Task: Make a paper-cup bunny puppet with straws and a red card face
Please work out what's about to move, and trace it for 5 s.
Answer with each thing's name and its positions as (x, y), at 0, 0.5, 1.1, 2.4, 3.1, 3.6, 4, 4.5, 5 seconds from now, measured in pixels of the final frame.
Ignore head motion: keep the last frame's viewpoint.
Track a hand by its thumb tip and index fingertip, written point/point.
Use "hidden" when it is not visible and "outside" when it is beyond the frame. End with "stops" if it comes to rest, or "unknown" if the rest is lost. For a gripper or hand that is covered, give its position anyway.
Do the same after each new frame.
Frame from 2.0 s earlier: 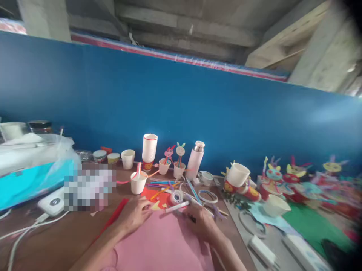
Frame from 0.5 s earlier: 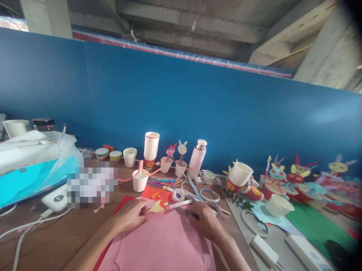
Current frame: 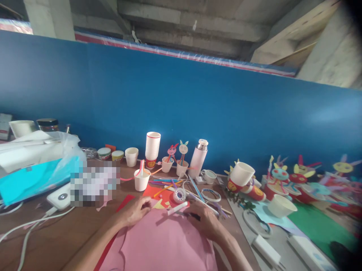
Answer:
pink paper sheet with cut edges: (164, 241) (165, 245) (162, 241) hidden (166, 205) (175, 204) (210, 209) (215, 219) (218, 217)
red card bunny face: hidden hidden hidden hidden (150, 238) (150, 238) (150, 238) (152, 231) (147, 235)
dark green card piece: hidden hidden hidden (162, 247) (180, 233) stops
yellow card piece: hidden hidden hidden (162, 245) (162, 245) (162, 245) (162, 245) (162, 245) (159, 237)
left hand: (148, 208)/(150, 212) (149, 219)/(151, 223) (148, 206)/(145, 209) unknown
right hand: (191, 215)/(184, 215) (196, 228)/(185, 226) (196, 218)/(192, 217) (172, 252)/(170, 233) (192, 212)/(188, 213) (193, 211)/(184, 196) (219, 197)/(215, 196) (224, 196)/(230, 186) (169, 213)/(166, 210)

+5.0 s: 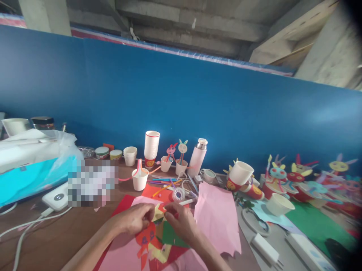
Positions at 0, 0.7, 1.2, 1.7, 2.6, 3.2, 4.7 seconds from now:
red card bunny face: (147, 236) (152, 196) (161, 196) (162, 200) (164, 197) (163, 197) (161, 202)
left hand: (144, 223)/(150, 221) (147, 188)/(148, 183) (156, 193)/(153, 193) (157, 195)/(155, 194) (157, 197)/(156, 198) stops
right hand: (168, 212)/(165, 210) (165, 206)/(162, 205) (171, 198)/(168, 201) (172, 199)/(172, 199) (181, 191)/(174, 194) (168, 199)/(167, 207) (166, 201)/(166, 210)

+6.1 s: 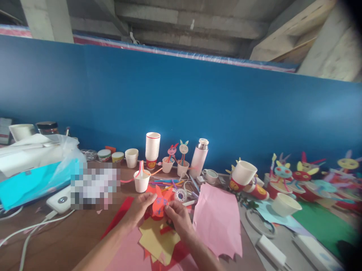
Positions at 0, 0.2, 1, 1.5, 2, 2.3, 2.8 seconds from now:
red card bunny face: (160, 205) (160, 207) (163, 203) (171, 196) (177, 193) (160, 210) (160, 210)
white paper cup with straws: (141, 181) (141, 181) (143, 181) (145, 187) (153, 196) (159, 195) (162, 197)
left hand: (157, 194)/(156, 203) (150, 187)/(150, 196) (139, 183)/(142, 178) (139, 185)/(142, 184) (150, 193)/(154, 195) (156, 198)/(160, 201) (156, 200)/(162, 200)
right hand: (165, 205)/(166, 212) (167, 203)/(168, 211) (170, 202)/(170, 209) (176, 198)/(175, 205) (181, 197)/(179, 202) (168, 214)/(165, 214) (169, 212)/(166, 214)

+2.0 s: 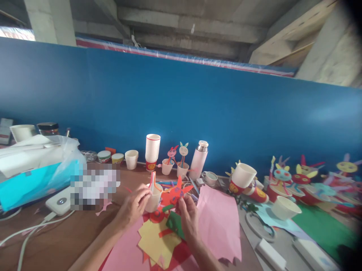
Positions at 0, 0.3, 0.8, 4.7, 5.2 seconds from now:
red card bunny face: (176, 195) (159, 212) (160, 212) (152, 217) (153, 217)
white paper cup with straws: (153, 198) (158, 197) (162, 199) stops
left hand: (150, 195)/(153, 197) (155, 200)/(159, 203) (156, 202)/(161, 202) unknown
right hand: (180, 199)/(179, 204) (168, 216)/(164, 217) (169, 215)/(165, 217) (162, 223)/(159, 222) (162, 222)/(160, 222)

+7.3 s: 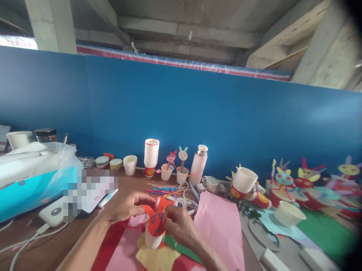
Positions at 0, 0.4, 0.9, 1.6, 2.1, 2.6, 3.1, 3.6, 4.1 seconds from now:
red card bunny face: (156, 224) (155, 224) (168, 201) (181, 187) (172, 195) (177, 191) (176, 192) (176, 193) (173, 200)
white paper cup with straws: (154, 234) (149, 230) (156, 229) (155, 227) (153, 214) (154, 220) (154, 223) (151, 221) (148, 213)
left hand: (147, 211)/(156, 205) (155, 214)/(163, 214) (162, 196)/(164, 198) (156, 195)/(159, 195) (156, 184)/(158, 186) (163, 188)/(163, 190) (162, 190)/(164, 188) (161, 189)/(162, 191) (153, 180)/(156, 181)
right hand: (166, 221)/(164, 226) (163, 222)/(163, 227) (173, 201)/(173, 209) (186, 189)/(187, 195) (177, 196)/(178, 202) (181, 193)/(183, 200) (181, 193)/(182, 201) (180, 194)/(182, 201) (182, 203)/(181, 209)

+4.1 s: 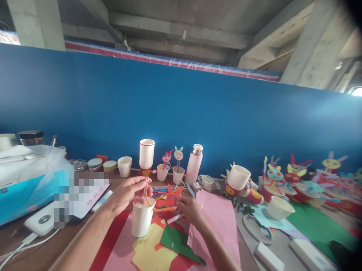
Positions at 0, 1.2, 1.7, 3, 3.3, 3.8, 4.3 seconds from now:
pink paper sheet with cut edges: (215, 228) (215, 228) (219, 229) (215, 210) (217, 220) (216, 221) (219, 222)
red card bunny face: (170, 201) (166, 210) stops
white paper cup with straws: (143, 217) (148, 210) (149, 211) (139, 199) (143, 198) stops
left hand: (148, 182)/(152, 182) (149, 181)/(154, 176) (151, 182)/(156, 180) (140, 173)/(144, 169) (145, 172)/(149, 169) stops
right hand: (179, 203)/(178, 209) (193, 201)/(191, 203) (200, 214)/(199, 220) (199, 217)/(198, 222) (196, 209)/(194, 213) (189, 188)/(187, 191) (192, 190)/(191, 194)

